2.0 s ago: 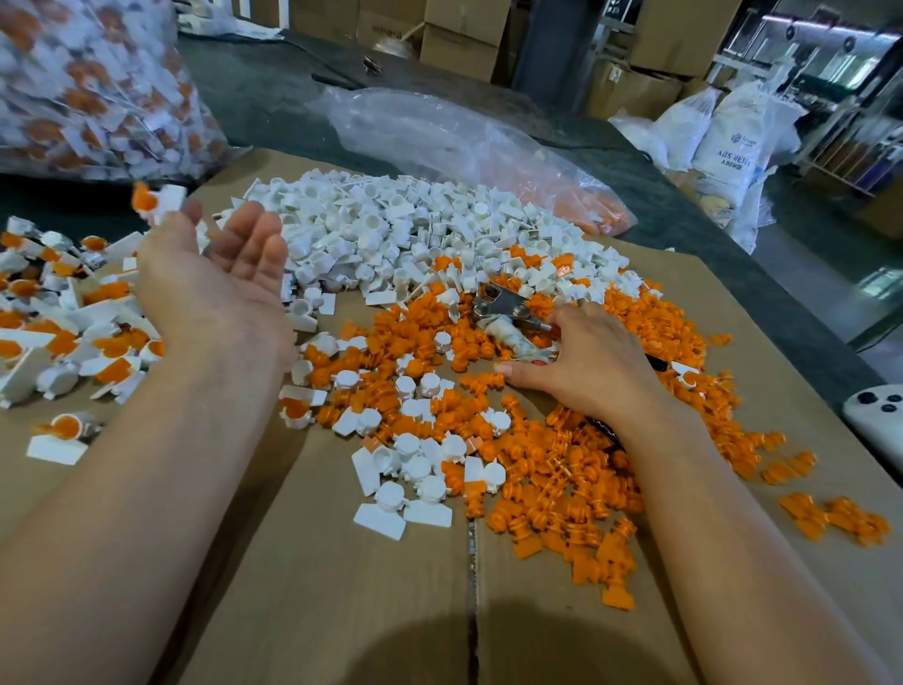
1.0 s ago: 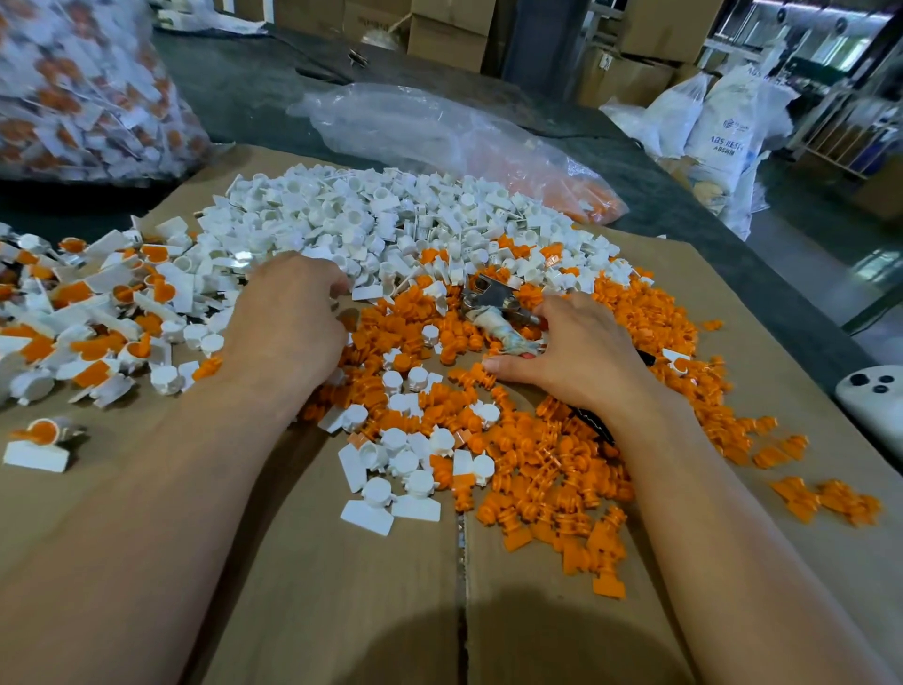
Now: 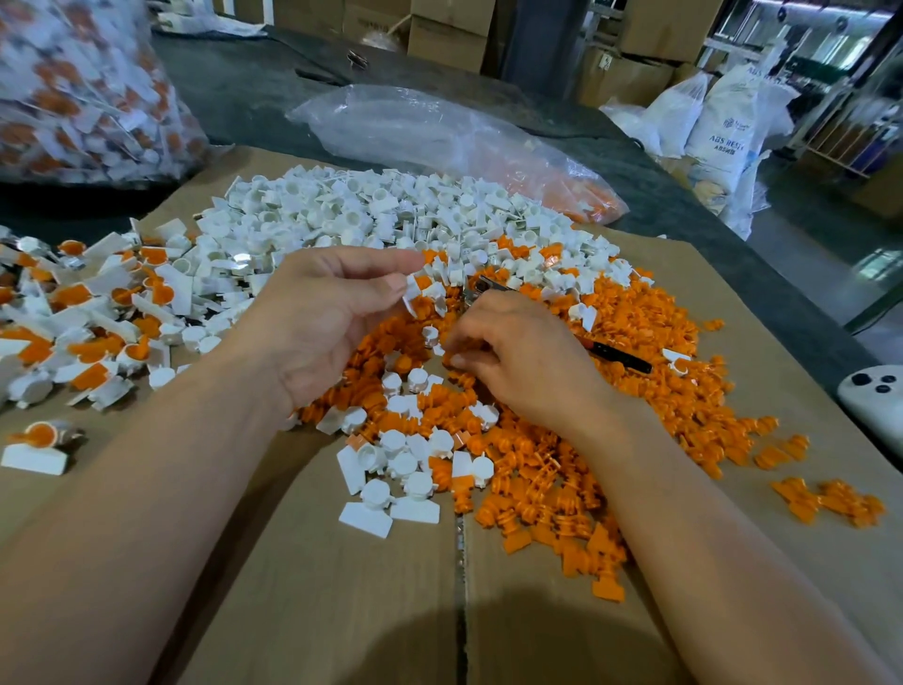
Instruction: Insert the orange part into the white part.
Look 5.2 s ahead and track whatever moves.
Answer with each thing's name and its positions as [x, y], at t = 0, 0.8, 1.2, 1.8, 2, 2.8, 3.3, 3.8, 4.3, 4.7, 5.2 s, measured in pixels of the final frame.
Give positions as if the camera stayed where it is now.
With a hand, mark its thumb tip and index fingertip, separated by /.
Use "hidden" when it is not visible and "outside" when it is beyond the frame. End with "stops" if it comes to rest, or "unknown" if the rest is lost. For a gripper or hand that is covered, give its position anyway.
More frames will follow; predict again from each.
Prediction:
white plastic part: [412, 290] [436, 305] [434, 308] [430, 308] [432, 303] [444, 296] [454, 299] [455, 303] [452, 309] [440, 299] [432, 294]
left hand: [405, 289]/[427, 262] [431, 283]/[450, 280] [430, 283]/[450, 282] [440, 275]/[434, 302] [438, 288]/[449, 276] [453, 329]/[459, 273] [471, 336]/[471, 287] [472, 335]/[474, 283] [471, 334]/[469, 288] [448, 303]/[465, 276] [440, 304]/[464, 285]
right hand: [446, 350]/[439, 335] [462, 292]/[468, 286] [454, 297]/[461, 291] [455, 297]/[463, 291] [461, 289]/[470, 285] [468, 284]/[478, 279] [463, 292]/[471, 291] [462, 295]/[473, 312] [460, 300]/[469, 317] [448, 307]/[453, 314] [443, 314]/[446, 269]

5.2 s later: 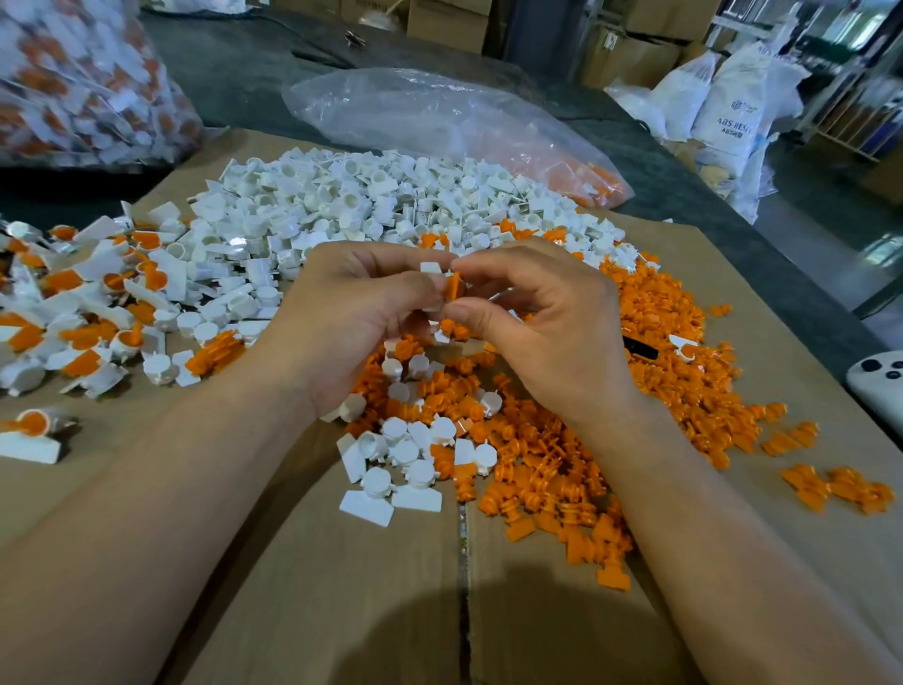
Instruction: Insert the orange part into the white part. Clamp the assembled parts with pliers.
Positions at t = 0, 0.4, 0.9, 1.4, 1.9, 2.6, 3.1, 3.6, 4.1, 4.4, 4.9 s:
left hand: [442, 287]/[467, 268] [446, 299]/[451, 287] [452, 307]/[446, 290] [447, 300]/[442, 292] [450, 300]/[439, 291] [457, 313]/[438, 304] [448, 307]/[434, 299] [451, 312]/[438, 299] [451, 314]/[441, 307] [463, 313]/[446, 302] [452, 292]/[436, 289]
right hand: [445, 297]/[448, 251] [441, 300]/[444, 261] [449, 300]/[448, 265] [449, 303]/[449, 262] [451, 306]/[458, 239] [447, 311]/[443, 255] [442, 313]/[457, 230] [446, 312]/[447, 263] [451, 311]/[454, 263] [450, 310]/[451, 262] [475, 280]/[490, 240]

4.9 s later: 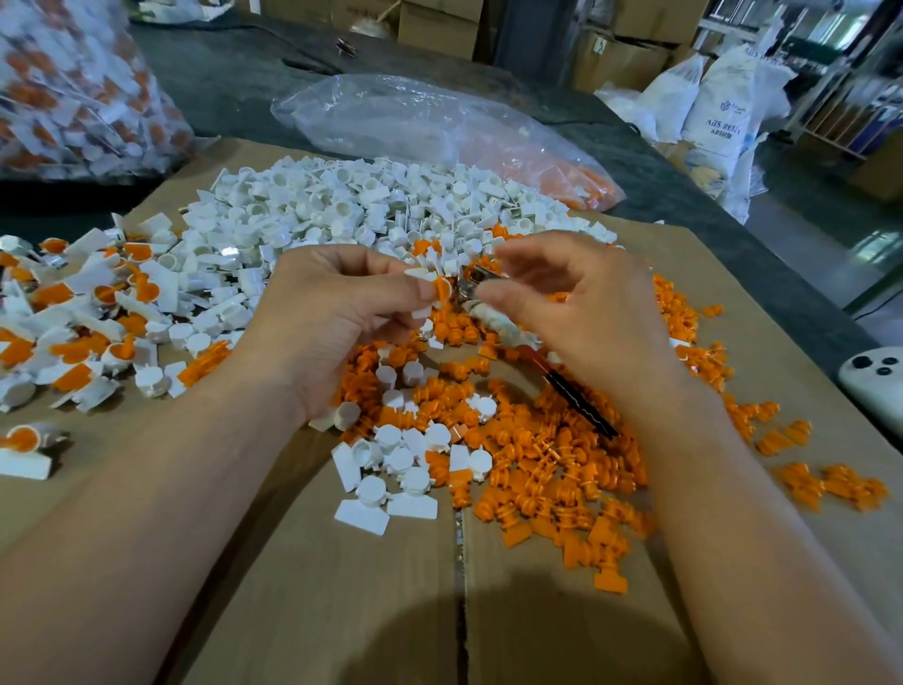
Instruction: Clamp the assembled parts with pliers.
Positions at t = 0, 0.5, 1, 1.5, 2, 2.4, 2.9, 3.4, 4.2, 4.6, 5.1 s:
red-handled pliers with taped jaw: [505, 322] [514, 318] [531, 294] [549, 243] [530, 244] [535, 246] [495, 255] [474, 275] [470, 281] [463, 286] [458, 284]
white plastic part: [427, 281] [420, 269] [416, 267] [404, 259] [428, 281] [429, 286] [373, 217] [374, 211] [373, 223] stops
orange plastic part: [443, 290] [436, 273] [433, 274] [419, 261] [442, 293] [443, 299] [389, 220] [390, 211] [388, 222] [384, 231] [383, 228]
left hand: [442, 299]/[426, 297] [431, 280]/[417, 277] [428, 274]/[415, 271] [416, 266]/[395, 265] [435, 299]/[419, 296] [433, 301]/[419, 300] [384, 224]/[372, 224] [385, 219]/[371, 216] [388, 232]/[377, 230] [383, 236]/[372, 235] [381, 228]/[368, 231]
right hand: [465, 287]/[480, 246] [509, 376]/[544, 322] [549, 335]/[561, 304] [546, 278]/[567, 274] [524, 278]/[544, 252] [526, 276]/[547, 252] [482, 289]/[488, 278] [459, 307]/[467, 265] [452, 320]/[472, 312] [443, 323]/[465, 325] [434, 323]/[465, 321]

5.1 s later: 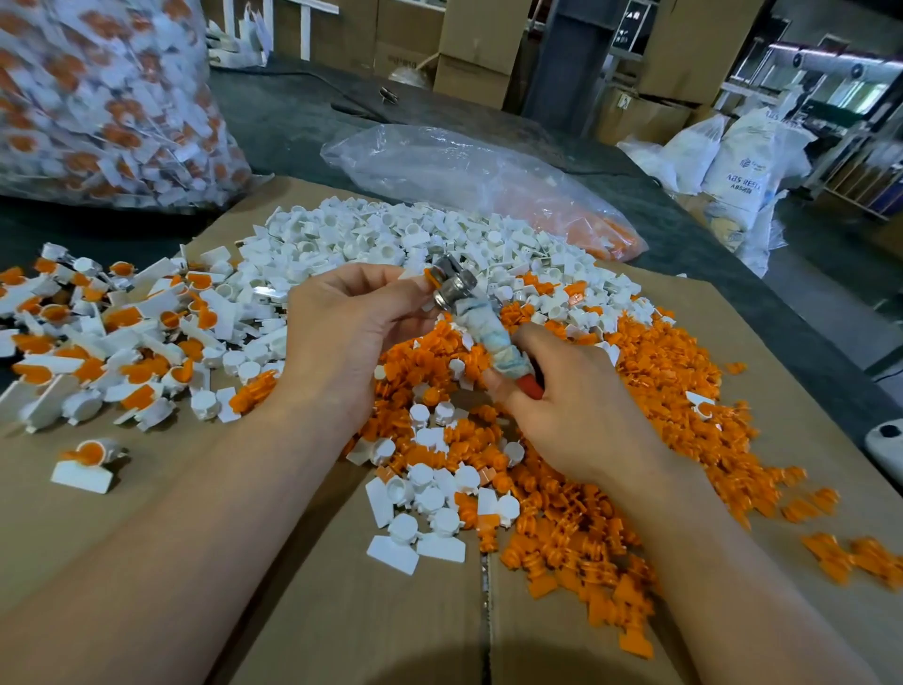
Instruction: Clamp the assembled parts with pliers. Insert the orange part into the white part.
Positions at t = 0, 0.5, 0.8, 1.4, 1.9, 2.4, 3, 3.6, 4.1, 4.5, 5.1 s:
red-handled pliers with taped jaw: [494, 333] [526, 334] [517, 351] [519, 354] [513, 360] [515, 361] [514, 362] [514, 362] [515, 366] [515, 365] hidden
white plastic part: [418, 278] [446, 308] [457, 320] [456, 320] [265, 229] hidden hidden hidden hidden hidden hidden
orange plastic part: [430, 280] [460, 303] [470, 316] [467, 315] [252, 224] hidden hidden hidden hidden hidden hidden
white plastic part: hidden hidden hidden hidden hidden hidden hidden hidden [462, 409] [464, 414] [476, 324]
left hand: [428, 279]/[418, 283] [450, 307]/[444, 308] [458, 313]/[455, 313] [454, 317]/[454, 319] [283, 233]/[299, 235] [270, 240]/[282, 237] [428, 358]/[433, 342] [464, 428]/[472, 401] [466, 392]/[476, 390] [473, 388]/[483, 378] [477, 348]/[473, 336]
right hand: [470, 369]/[499, 368] [508, 368]/[554, 345] [499, 385]/[545, 349] [500, 387]/[542, 344] [499, 392]/[538, 343] [499, 392]/[538, 343] [501, 396]/[537, 340] [497, 399]/[534, 342] [496, 401]/[532, 343] [497, 395]/[533, 341] [456, 365]/[468, 338]

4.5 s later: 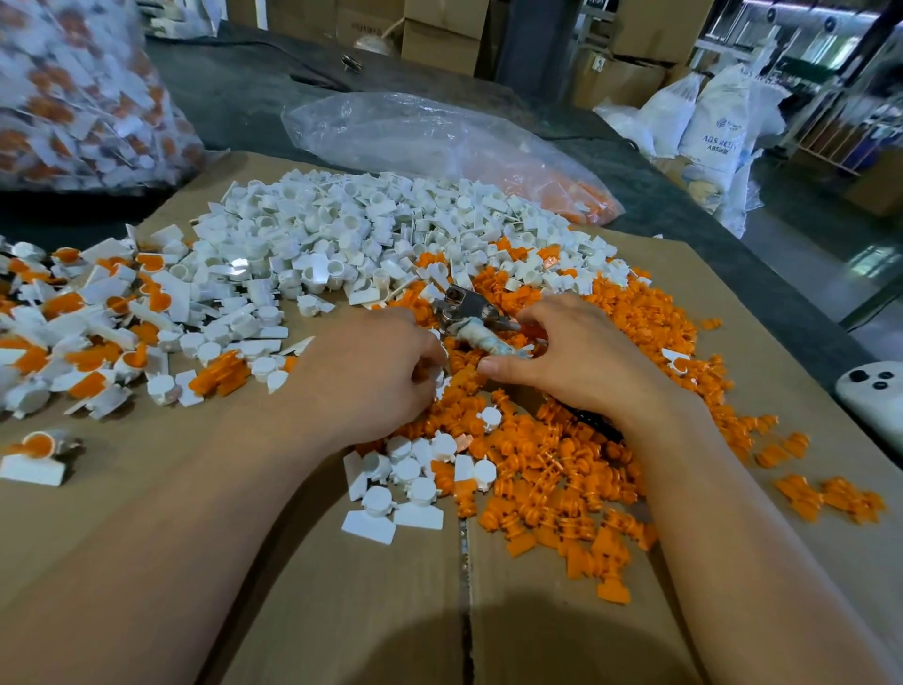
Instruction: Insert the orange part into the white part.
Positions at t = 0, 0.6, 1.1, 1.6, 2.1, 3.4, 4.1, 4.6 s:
white plastic part: [440, 383] [444, 287] [440, 303] [439, 302] [434, 304] stops
left hand: [447, 356]/[458, 346] [447, 314]/[442, 300] [440, 320]/[434, 296] [454, 328]/[457, 293] [441, 334]/[455, 291] [448, 333]/[457, 305] [452, 338]/[459, 312] [446, 331]/[457, 306]
right hand: [473, 362]/[509, 307] [426, 332]/[437, 303] [452, 315]/[450, 282] [446, 314]/[449, 283] [447, 323]/[446, 261] [450, 323]/[449, 288] [453, 324]/[448, 289] [455, 313]/[444, 274]

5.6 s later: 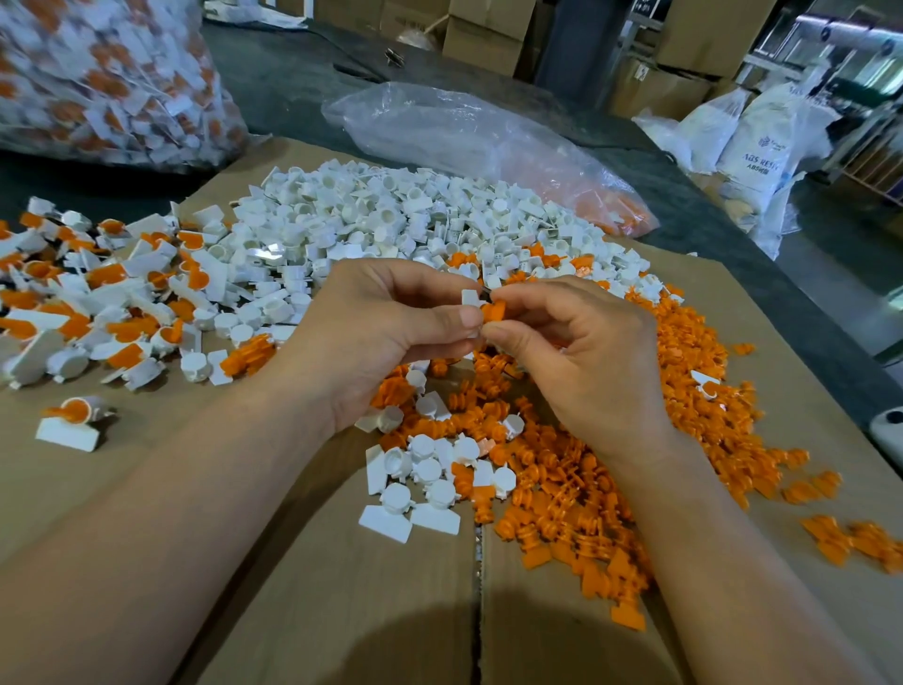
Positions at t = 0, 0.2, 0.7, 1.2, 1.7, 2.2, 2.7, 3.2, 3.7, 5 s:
white plastic part: [471, 302] [470, 303] [472, 303] [472, 296] [484, 316] [489, 325] [480, 324] [465, 314] stops
orange plastic part: [492, 311] [490, 312] [493, 310] [492, 305] [500, 320] [503, 328] [495, 324] [482, 322] stops
left hand: [482, 329]/[489, 299] [482, 329]/[487, 297] [480, 326]/[490, 302] [478, 320]/[490, 298] [491, 350]/[502, 319] [498, 358]/[510, 325] [500, 353]/[498, 318] [472, 334]/[482, 313] [469, 325]/[470, 309] [477, 330]/[477, 313]
right hand: [484, 315]/[487, 278] [483, 317]/[489, 276] [490, 313]/[488, 271] [499, 300]/[494, 279] [501, 314]/[506, 336] [498, 323]/[510, 348] [486, 321]/[497, 349] [462, 328]/[481, 356] [464, 330]/[470, 271] [473, 331]/[472, 286]

